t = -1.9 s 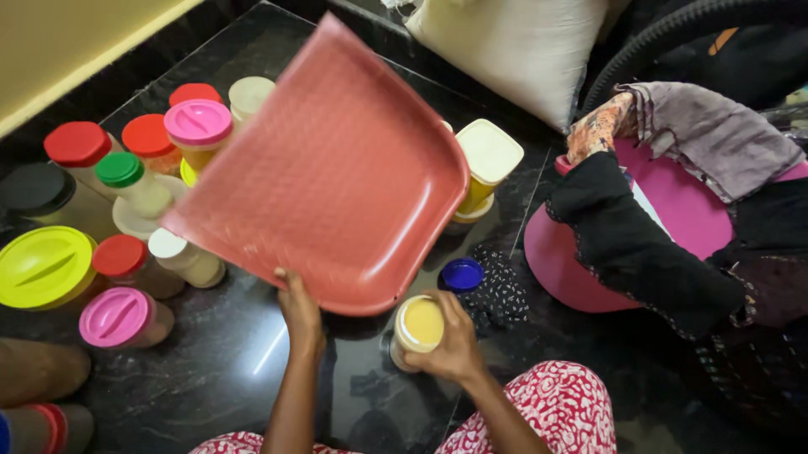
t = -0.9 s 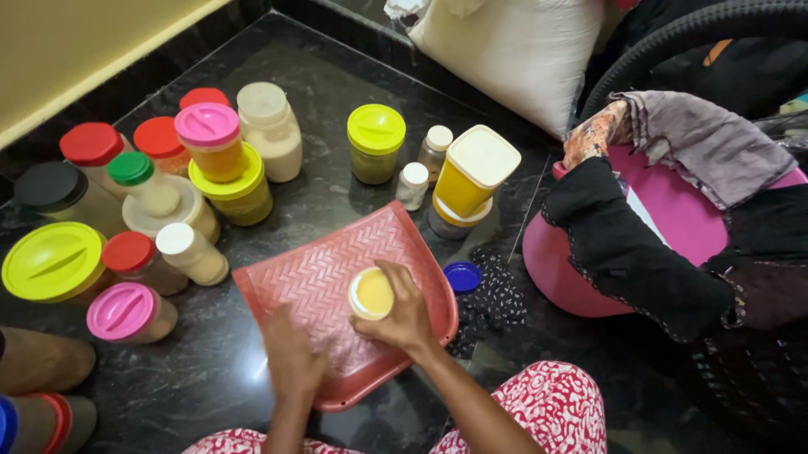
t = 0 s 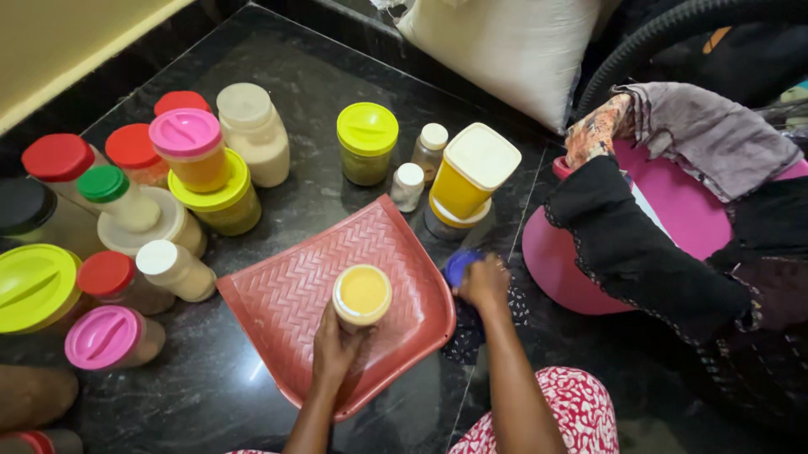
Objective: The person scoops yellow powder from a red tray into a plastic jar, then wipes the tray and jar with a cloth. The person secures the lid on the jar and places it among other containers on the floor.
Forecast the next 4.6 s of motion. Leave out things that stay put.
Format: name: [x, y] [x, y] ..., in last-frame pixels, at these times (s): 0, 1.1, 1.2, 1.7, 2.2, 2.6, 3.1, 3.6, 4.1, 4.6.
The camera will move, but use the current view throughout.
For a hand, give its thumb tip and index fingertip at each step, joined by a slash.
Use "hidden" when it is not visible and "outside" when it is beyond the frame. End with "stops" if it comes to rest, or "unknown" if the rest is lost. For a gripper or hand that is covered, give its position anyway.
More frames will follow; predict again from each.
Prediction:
blue jar lid: [462, 267] [353, 299] [351, 301] [346, 291] [359, 302] [344, 295] [341, 284] [353, 296] [362, 302] [347, 295]
left hand: [371, 327]/[339, 292] [373, 313]/[344, 271] [373, 308]/[348, 268] [364, 297]/[336, 274] [391, 320]/[338, 283] [374, 307]/[342, 272] [368, 295]/[356, 279] [382, 325]/[350, 275] [378, 337]/[359, 274] [362, 303]/[341, 268]
right hand: [457, 283]/[466, 272] [339, 321]/[338, 282] [340, 325]/[334, 285] [324, 308]/[332, 270] [348, 329]/[374, 289] [329, 324]/[319, 284] [302, 287]/[364, 266] [335, 328]/[337, 274] [350, 317]/[363, 277] [334, 321]/[330, 289]

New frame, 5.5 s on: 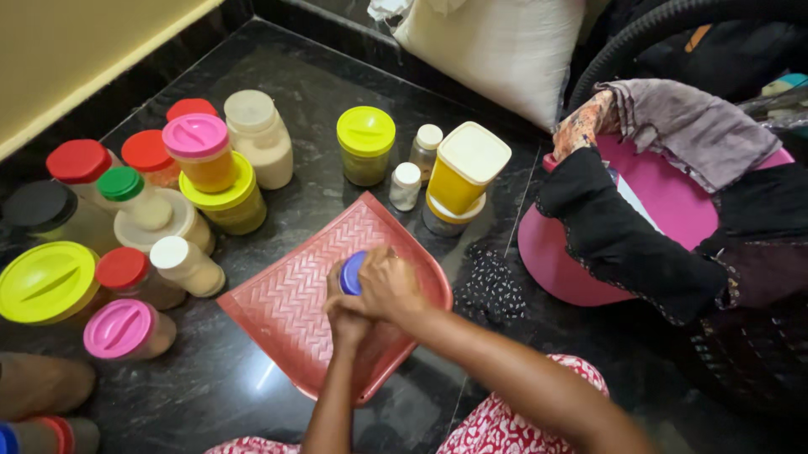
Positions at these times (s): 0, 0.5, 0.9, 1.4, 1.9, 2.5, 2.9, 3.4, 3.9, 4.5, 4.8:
tall plastic jar of yellow powder: [357, 290] [356, 293] [355, 293] [353, 297] [350, 298] [345, 299] [314, 286] [309, 293] [343, 341] [312, 304] [334, 290]
blue jar lid: [360, 274] [356, 277] [355, 275] [352, 279] [378, 260] [341, 281] [255, 280] [270, 290] [324, 294] [296, 248] [324, 242]
black cloth with white specks: [487, 289] [487, 289] [480, 287] [413, 263] [340, 281] [373, 286] [371, 287] [359, 265] [355, 253] [342, 311] [358, 277]
left hand: [383, 293]/[339, 259] [386, 298]/[337, 261] [384, 298]/[335, 263] [374, 296]/[344, 268] [356, 303]/[348, 284] [376, 307]/[336, 264] [311, 295]/[295, 275] [314, 301]/[292, 291] [314, 308]/[332, 287] [302, 288]/[261, 261] [329, 297]/[303, 258]
right hand: [331, 299]/[375, 264] [383, 263]/[411, 267] [488, 292]/[475, 278] [419, 238]/[439, 227] [355, 317]/[343, 302] [380, 276]/[369, 267] [390, 276]/[367, 272] [357, 292]/[364, 274] [364, 277]/[348, 275] [320, 335]/[321, 304] [349, 293]/[359, 272]

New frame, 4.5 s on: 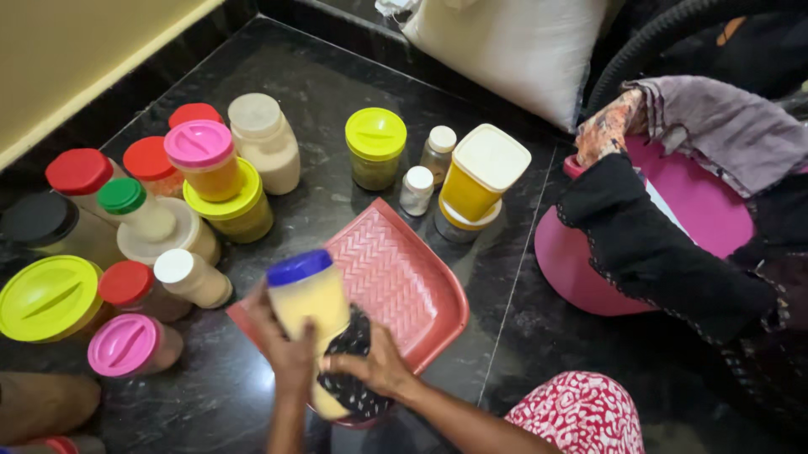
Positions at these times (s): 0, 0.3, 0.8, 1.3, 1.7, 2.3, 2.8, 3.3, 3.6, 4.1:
tall plastic jar of yellow powder: [317, 328] [341, 313] [340, 331] [348, 335] [350, 346] [303, 326] [341, 278] [358, 214] [349, 163] [373, 137]
blue jar lid: [299, 267] [330, 260] [310, 268] [328, 270] [328, 290] [250, 316] [307, 263] [357, 190] [347, 141] [372, 112]
black cloth with white specks: [353, 366] [371, 326] [350, 287] [359, 286] [392, 331] [364, 359] [393, 313] [413, 275] [425, 242] [429, 226]
left hand: [305, 314]/[261, 280] [336, 326]/[307, 276] [317, 316]/[321, 299] [334, 316]/[325, 281] [354, 359]/[329, 306] [324, 330]/[257, 329] [360, 299]/[333, 274] [381, 216]/[327, 191] [368, 173]/[316, 151] [388, 159]/[342, 131]
right hand: [326, 363]/[326, 327] [356, 316]/[367, 291] [330, 347]/[341, 309] [349, 342]/[354, 299] [381, 298]/[356, 301] [374, 312]/[340, 329] [398, 283]/[393, 287] [418, 248]/[413, 244] [432, 226]/[425, 228] [428, 217]/[423, 217]

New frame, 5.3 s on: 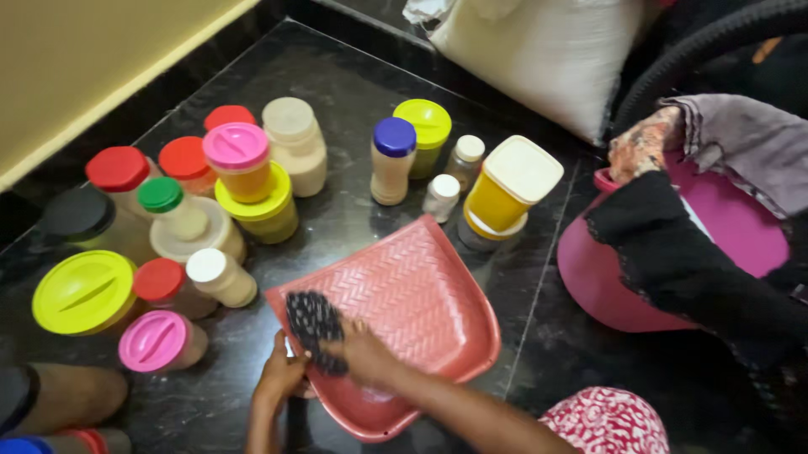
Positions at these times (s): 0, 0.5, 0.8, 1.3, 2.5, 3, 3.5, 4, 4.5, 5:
red plastic tray: [389, 323] [389, 331] [389, 332] stops
black cloth with white specks: [316, 330] [358, 345] [427, 314] [412, 268] [506, 292] stops
small clear jar with white lid: [221, 277] [221, 277] [221, 277] [221, 277] [388, 320] [387, 320] [365, 318] [369, 304] [375, 305] [348, 315]
left hand: [310, 352]/[288, 332] [307, 351]/[291, 327] [308, 356]/[301, 339] [308, 356]/[292, 335] [368, 338]/[356, 301] [353, 313]/[349, 308] [317, 307]/[326, 316] [333, 309]/[317, 294] [344, 317]/[327, 285] [345, 318]/[323, 290]
right hand: [329, 363]/[316, 348] [408, 376]/[392, 354] [440, 306]/[434, 300] [426, 273]/[419, 259] [418, 280]/[399, 306] [415, 291]/[410, 295] [399, 344]/[396, 279] [405, 328]/[404, 272] [414, 292]/[408, 278] [407, 292]/[389, 323]

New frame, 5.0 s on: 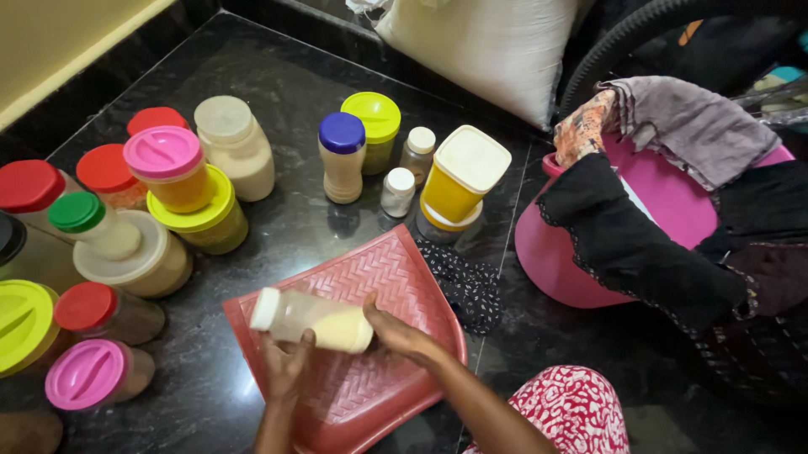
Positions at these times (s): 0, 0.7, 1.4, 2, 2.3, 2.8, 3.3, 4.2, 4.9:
black cloth with white specks: [467, 288] [483, 280] [327, 326] [377, 335] [370, 328] [369, 317] [376, 330] [369, 323] [379, 310]
small clear jar with white lid: [313, 320] [357, 332] [362, 351] [367, 371] [369, 372] [370, 368] [370, 365] [388, 364] [376, 338]
left hand: [305, 326]/[281, 298] [342, 325]/[339, 304] [336, 340]/[331, 314] [396, 365]/[362, 319] [382, 376]/[390, 354] [376, 339]/[351, 328] [385, 370]/[376, 336] [396, 390]/[403, 344] [404, 366]/[365, 320]
right hand: [370, 293]/[355, 326] [511, 256]/[514, 247] [337, 361]/[328, 317] [366, 323]/[356, 312] [392, 326]/[370, 298] [349, 317]/[363, 282] [373, 333]/[357, 302] [411, 321]/[378, 288] [374, 308]/[381, 269]

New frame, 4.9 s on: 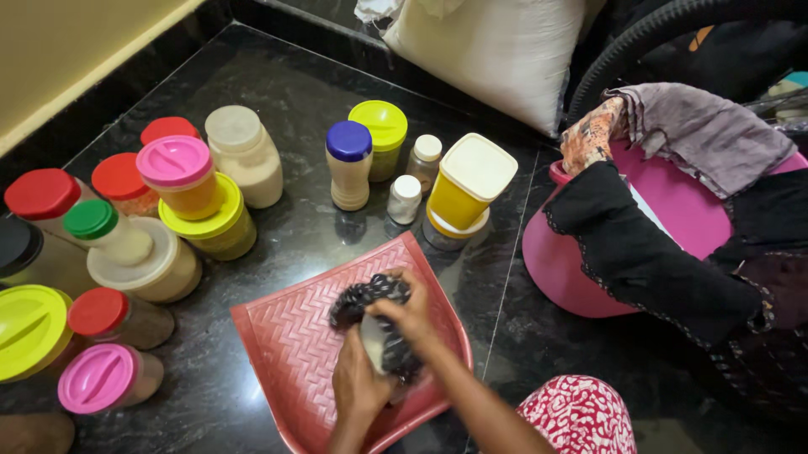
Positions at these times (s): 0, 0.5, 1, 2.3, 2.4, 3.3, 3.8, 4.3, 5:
black cloth with white specks: [376, 313] [369, 316] [354, 307] [405, 311] [408, 311] [380, 299] [367, 340] [384, 386] [419, 398]
small clear jar with white lid: [375, 340] [379, 355] hidden [377, 334] [371, 334] [330, 323] [360, 381] [331, 356] [386, 386]
left hand: [402, 369]/[362, 322] [402, 374]/[385, 335] [341, 330]/[319, 308] [398, 349]/[358, 296] [386, 350]/[351, 296] [328, 327]/[324, 306] [333, 356]/[347, 329] [301, 366]/[351, 353] [372, 374]/[378, 354]
right hand: [371, 310]/[378, 272] [379, 314]/[369, 269] [338, 326]/[368, 281] [440, 235]/[433, 267] [445, 236]/[442, 267] [382, 335]/[381, 302] [353, 345]/[344, 319] [365, 453]/[358, 422] [405, 300]/[377, 328]

